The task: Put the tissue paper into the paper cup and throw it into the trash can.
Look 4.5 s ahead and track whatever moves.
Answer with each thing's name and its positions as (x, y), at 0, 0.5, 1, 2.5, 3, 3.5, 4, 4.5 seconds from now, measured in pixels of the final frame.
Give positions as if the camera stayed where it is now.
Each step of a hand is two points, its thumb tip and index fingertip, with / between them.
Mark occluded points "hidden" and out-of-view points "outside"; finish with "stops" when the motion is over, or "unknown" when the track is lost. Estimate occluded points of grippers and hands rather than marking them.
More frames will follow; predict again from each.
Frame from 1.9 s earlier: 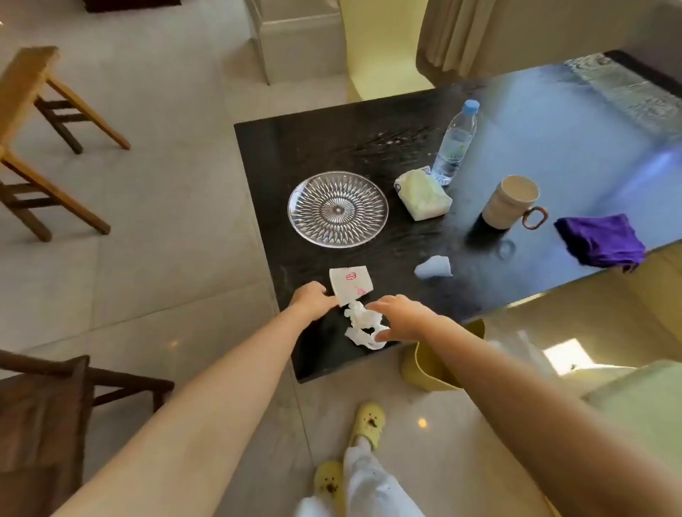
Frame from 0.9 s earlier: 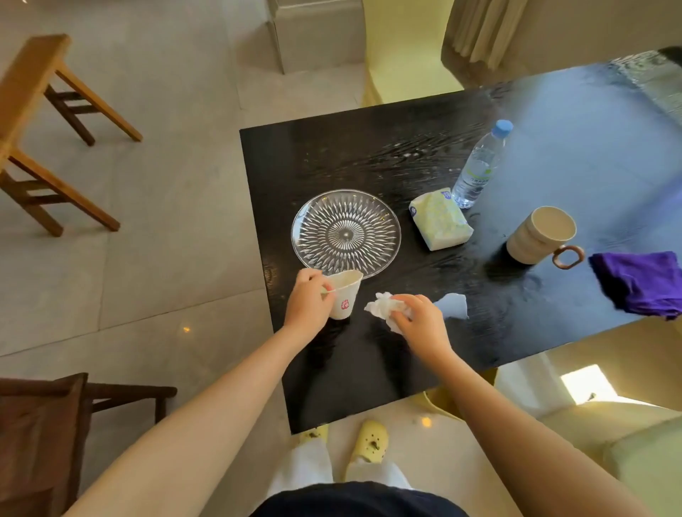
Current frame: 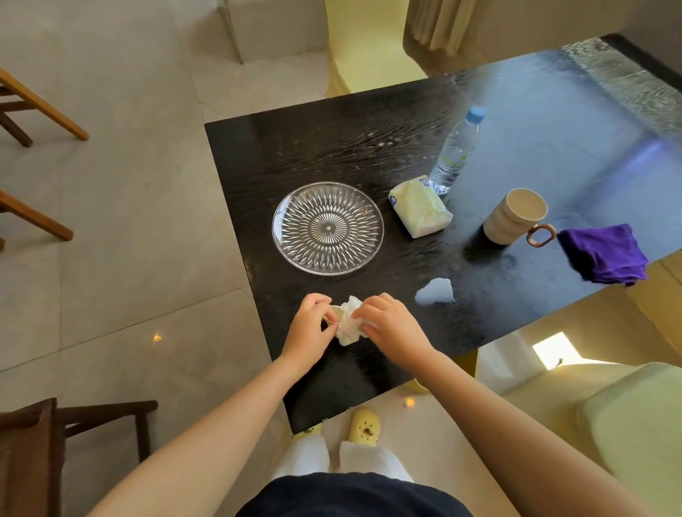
white paper cup with red logo: (337, 321) (333, 322) (348, 329) (429, 335) (517, 339) (554, 341) (493, 367) (451, 366)
left hand: (333, 322)/(333, 324) (335, 331)/(330, 330) (336, 328)/(332, 329) (423, 329)/(420, 313) (512, 330)/(502, 312) (545, 314)/(536, 295) (533, 306)/(525, 281) (536, 306)/(526, 280)
right hand: (360, 323)/(354, 314) (355, 314)/(353, 301) (358, 319)/(361, 309) (439, 327)/(443, 319) (528, 335)/(524, 330) (565, 347)/(566, 343) (497, 373)/(501, 370) (455, 371)/(459, 368)

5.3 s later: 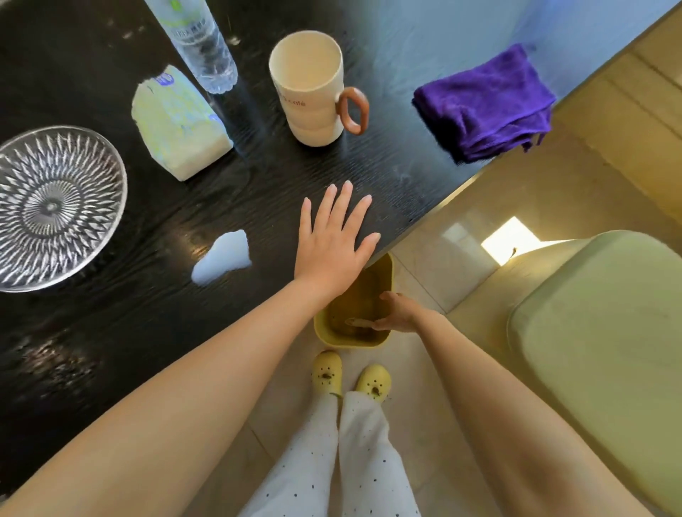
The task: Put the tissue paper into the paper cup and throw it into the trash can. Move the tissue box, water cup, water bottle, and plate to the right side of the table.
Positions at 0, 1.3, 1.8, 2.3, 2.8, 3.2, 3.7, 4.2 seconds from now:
pale green tissue pack: (180, 123) (180, 123) (179, 121) (189, 128) (158, 95) (204, 107) outside outside
beige mug with brown handle: (309, 88) (309, 88) (312, 94) (301, 78) (295, 5) outside outside outside
left hand: (375, 233)/(363, 193) (246, 176)/(245, 193) (177, 152)/(160, 128) (184, 139)/(183, 138) (141, 94)/(136, 96) (188, 90)/(177, 95) outside outside
right hand: (364, 320)/(379, 294) (355, 133)/(375, 143) (340, 100)/(354, 118) (322, 97)/(330, 112) (320, 8)/(334, 38) outside outside outside

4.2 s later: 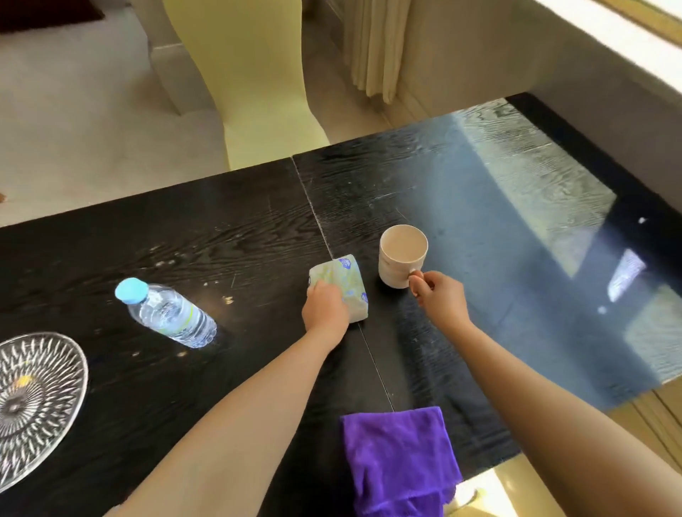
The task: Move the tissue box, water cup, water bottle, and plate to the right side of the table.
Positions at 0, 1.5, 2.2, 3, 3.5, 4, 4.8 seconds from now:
clear water bottle with blue cap: (168, 313) (168, 313) (146, 326) (132, 332) (274, 327) (424, 342) (399, 315)
clear patterned glass plate: (21, 405) (21, 405) (18, 407) (52, 375) (181, 326) (279, 361) (361, 433)
left hand: (334, 300)/(335, 302) (205, 361)/(211, 357) outside outside (73, 395)/(89, 372) (204, 424)/(209, 408) (285, 459)/(296, 444)
right hand: (414, 271)/(415, 293) (236, 332)/(254, 297) (100, 335)/(125, 298) (71, 342)/(105, 301) (233, 336)/(256, 290) (408, 345)/(434, 318) (440, 415)/(442, 438)

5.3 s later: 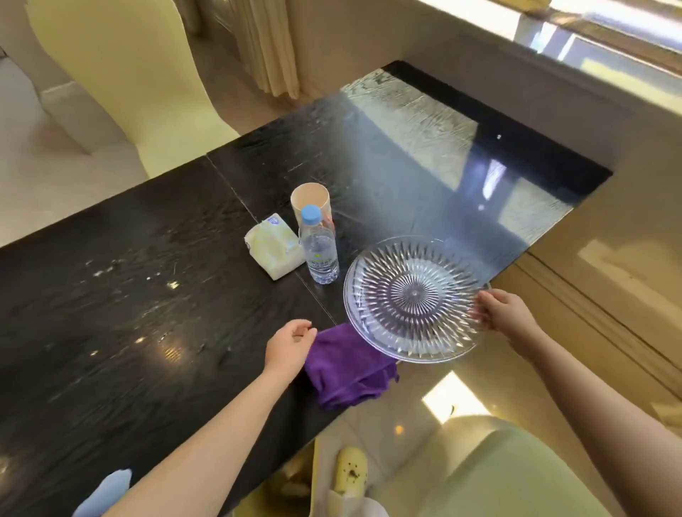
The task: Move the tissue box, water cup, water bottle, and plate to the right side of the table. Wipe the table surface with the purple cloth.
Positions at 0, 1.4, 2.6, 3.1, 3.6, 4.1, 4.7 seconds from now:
clear patterned glass plate: (415, 297) (390, 261) (390, 261) (390, 261) (390, 261) (390, 261) hidden
purple cloth: (350, 366) (353, 366) (34, 478) outside outside outside outside
left hand: (313, 331)/(312, 325) (323, 347)/(330, 346) outside outside outside outside outside
right hand: (479, 296)/(471, 305) (364, 340)/(343, 316) (27, 475)/(37, 463) outside outside outside outside

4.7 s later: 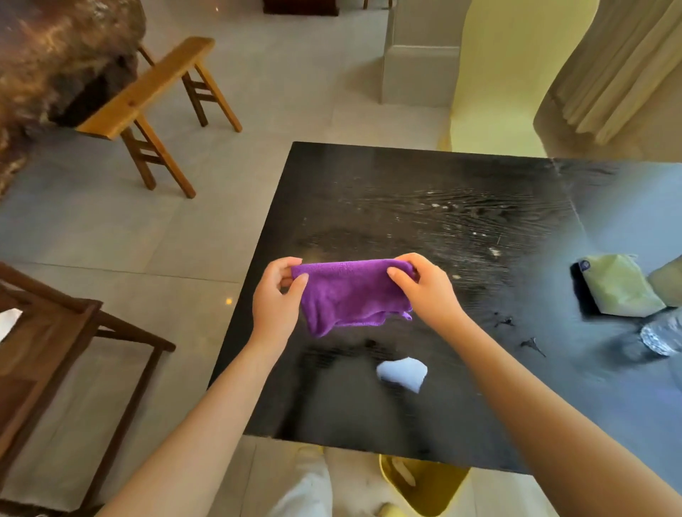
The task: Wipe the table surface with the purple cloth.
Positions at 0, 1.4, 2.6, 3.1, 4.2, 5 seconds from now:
purple cloth: (353, 292) (361, 241) (532, 326) (467, 303) (287, 325) (327, 349)
left hand: (304, 274)/(301, 260) (298, 261)/(284, 247) (290, 292)/(279, 271) (285, 331)/(267, 310) (260, 379)/(237, 355) (263, 383)/(241, 353)
right hand: (393, 269)/(387, 270) (351, 244)/(348, 241) (506, 314)/(523, 303) (454, 291)/(455, 283) (263, 331)/(259, 320) (303, 349)/(302, 328)

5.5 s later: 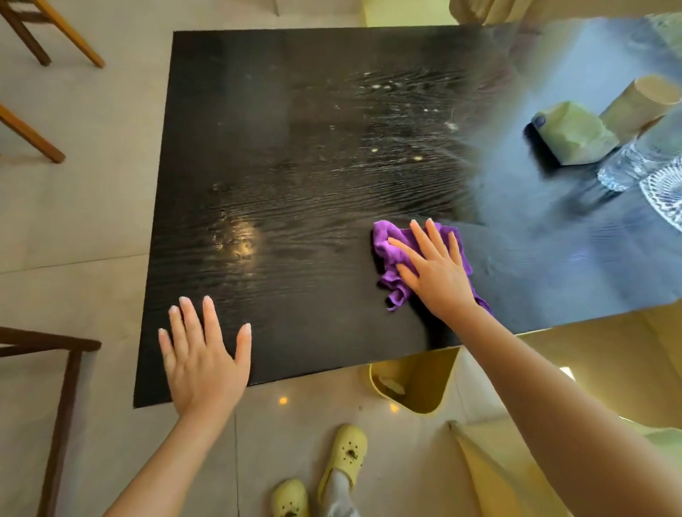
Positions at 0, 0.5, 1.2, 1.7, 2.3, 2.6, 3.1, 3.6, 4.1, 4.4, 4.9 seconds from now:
purple cloth: (423, 262) (429, 277) (487, 232) (420, 288) (311, 331) (330, 342) (511, 259) (581, 174) (519, 245) (508, 241) (495, 248)
left hand: (246, 329)/(202, 300) (248, 329)/(203, 305) (248, 329)/(203, 305) (247, 330)/(204, 303) (292, 298)/(288, 262) (315, 317)/(326, 289) (469, 248)/(474, 218) (547, 179)/(546, 167) (492, 219)/(488, 208) (383, 216)/(371, 190) (308, 255)/(292, 229)
right hand: (399, 263)/(394, 237) (415, 273)/(413, 257) (465, 237)/(472, 213) (401, 287)/(404, 264) (329, 311)/(332, 277) (353, 334)/(352, 306) (539, 258)/(565, 263) (610, 190)/(606, 182) (548, 230)/(552, 217) (514, 251)/(486, 227) (492, 257)/(481, 238)

